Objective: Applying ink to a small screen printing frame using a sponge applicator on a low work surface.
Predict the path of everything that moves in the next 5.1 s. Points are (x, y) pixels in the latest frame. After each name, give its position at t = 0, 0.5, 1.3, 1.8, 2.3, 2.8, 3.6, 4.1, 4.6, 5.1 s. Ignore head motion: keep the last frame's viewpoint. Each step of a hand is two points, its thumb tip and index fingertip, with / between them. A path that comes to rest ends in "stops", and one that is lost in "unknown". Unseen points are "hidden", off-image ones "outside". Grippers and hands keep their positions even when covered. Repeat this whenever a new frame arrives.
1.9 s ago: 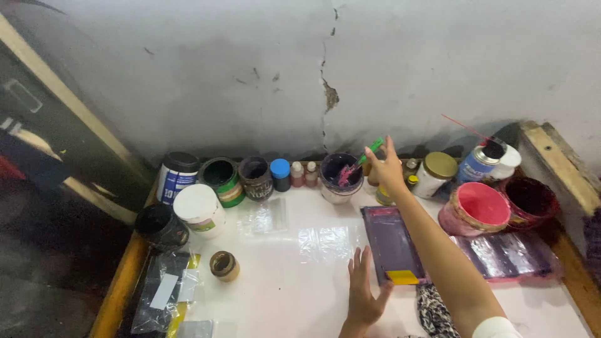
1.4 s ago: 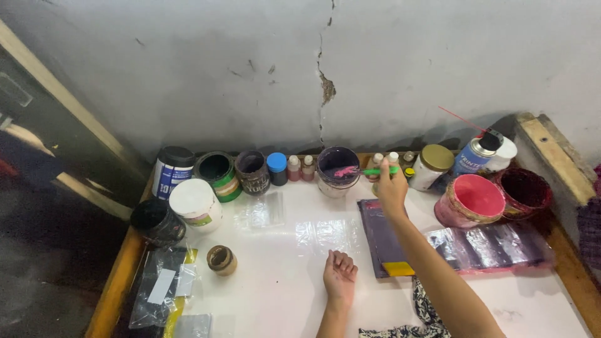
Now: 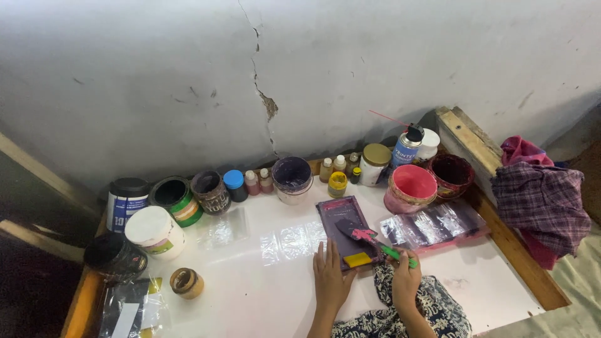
green-handled ink spatula: (377, 243) (381, 250) (400, 246) (325, 176) (305, 181) stops
yellow sponge applicator: (357, 259) (357, 259) (357, 259) (357, 259) (357, 259) (353, 259) (348, 213) (337, 211) (338, 217) (347, 239)
left hand: (358, 269)/(333, 242) (355, 267)/(333, 242) (355, 270)/(329, 241) (362, 269)/(331, 242) (364, 271)/(329, 239) (365, 272)/(333, 233) (370, 269)/(328, 233) stops
right hand: (402, 253)/(394, 249) (405, 258)/(398, 254) (429, 247)/(418, 247) (339, 175)/(337, 177) (341, 227)/(344, 215) (362, 266)/(353, 258) (350, 217)/(348, 214) (346, 215)/(338, 211) (347, 224)/(338, 217) (365, 265)/(346, 238)

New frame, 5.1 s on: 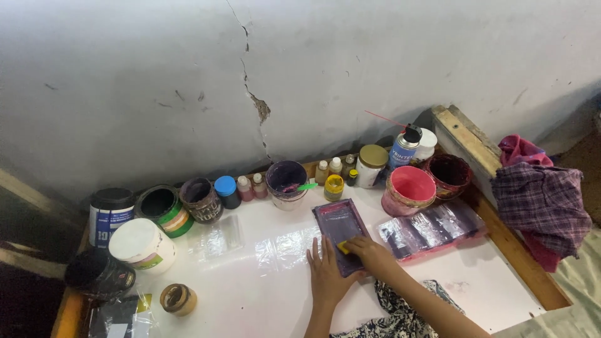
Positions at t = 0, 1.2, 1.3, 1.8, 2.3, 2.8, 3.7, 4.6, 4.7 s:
yellow sponge applicator: (345, 247) (335, 218) (335, 219) (334, 220) (334, 219) (334, 220) (350, 260) (335, 221) (336, 225)
right hand: (364, 272)/(344, 245) (341, 223)/(334, 218) (342, 224)/(334, 219) (340, 223)/(334, 218) (341, 222)/(334, 219) (341, 223)/(333, 220) (360, 273)/(351, 256) (344, 224)/(335, 220) (344, 230)/(335, 224)

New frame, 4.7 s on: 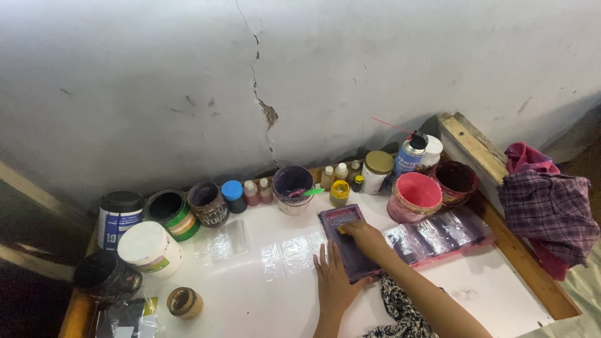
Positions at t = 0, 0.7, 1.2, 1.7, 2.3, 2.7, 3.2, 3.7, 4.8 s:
yellow sponge applicator: (342, 230) (357, 266) (338, 224) (344, 249) (360, 261) (344, 216) (351, 241) (355, 256) (348, 238)
right hand: (350, 235)/(341, 228) (366, 275)/(355, 265) (345, 227)/(336, 226) (355, 255)/(344, 247) (368, 264)/(359, 264) (349, 220)/(343, 218) (359, 247)/(351, 240) (360, 264)/(357, 256) (349, 241)/(351, 240)

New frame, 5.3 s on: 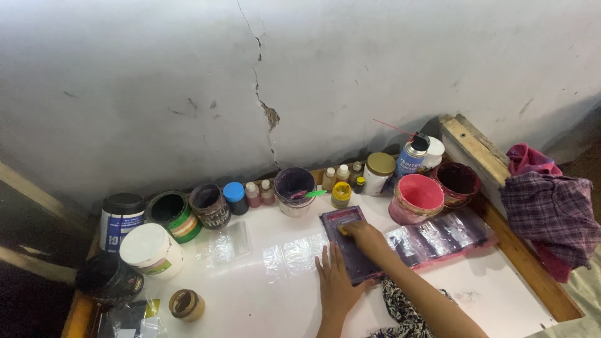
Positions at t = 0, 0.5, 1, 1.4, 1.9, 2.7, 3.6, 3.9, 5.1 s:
yellow sponge applicator: (344, 230) (354, 260) (351, 240) (338, 224) (350, 263) (347, 227) (363, 269) (362, 268) (360, 255)
right hand: (350, 235)/(342, 229) (370, 282)/(354, 258) (359, 243)/(352, 241) (344, 228)/(336, 224) (361, 271)/(349, 261) (352, 231)/(346, 227) (371, 277)/(363, 268) (371, 276)/(363, 265) (366, 260)/(361, 255)

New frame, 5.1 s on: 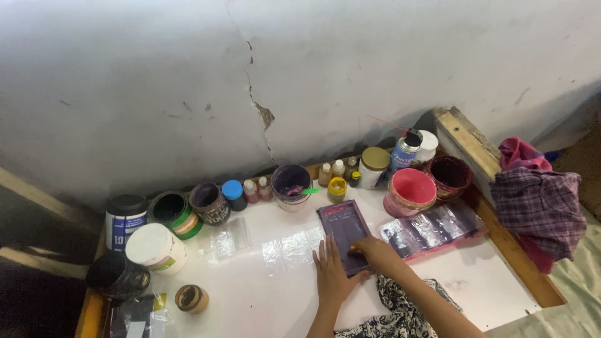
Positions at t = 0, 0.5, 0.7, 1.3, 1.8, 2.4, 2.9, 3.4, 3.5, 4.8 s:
yellow sponge applicator: (354, 249) (352, 245) (341, 227) (343, 241) (354, 264) (342, 224) (358, 259) (334, 218) (331, 217) (337, 214)
right hand: (360, 253)/(355, 249) (364, 262)/(353, 246) (349, 230)/(339, 226) (352, 248)/(343, 239) (365, 268)/(353, 264) (347, 227)/(340, 222) (365, 266)/(356, 257) (339, 221)/(333, 217) (337, 220)/(330, 216) (342, 218)/(336, 213)

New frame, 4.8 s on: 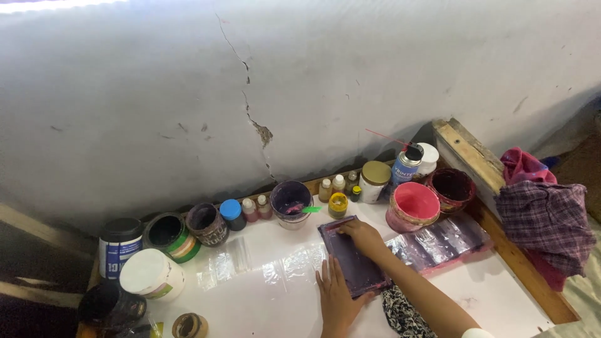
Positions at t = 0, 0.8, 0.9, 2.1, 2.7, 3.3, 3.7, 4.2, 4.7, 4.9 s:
yellow sponge applicator: (341, 231) (363, 279) (364, 278) (355, 279) (345, 234) (360, 270) (365, 280) (362, 276) (343, 237) (343, 242)
right hand: (346, 235)/(340, 230) (372, 286)/(363, 278) (372, 284)/(363, 277) (364, 287)/(353, 278) (350, 236)/(342, 233) (367, 281)/(359, 270) (370, 282)/(366, 281) (367, 279)/(362, 280) (348, 240)/(343, 235) (352, 245)/(342, 241)

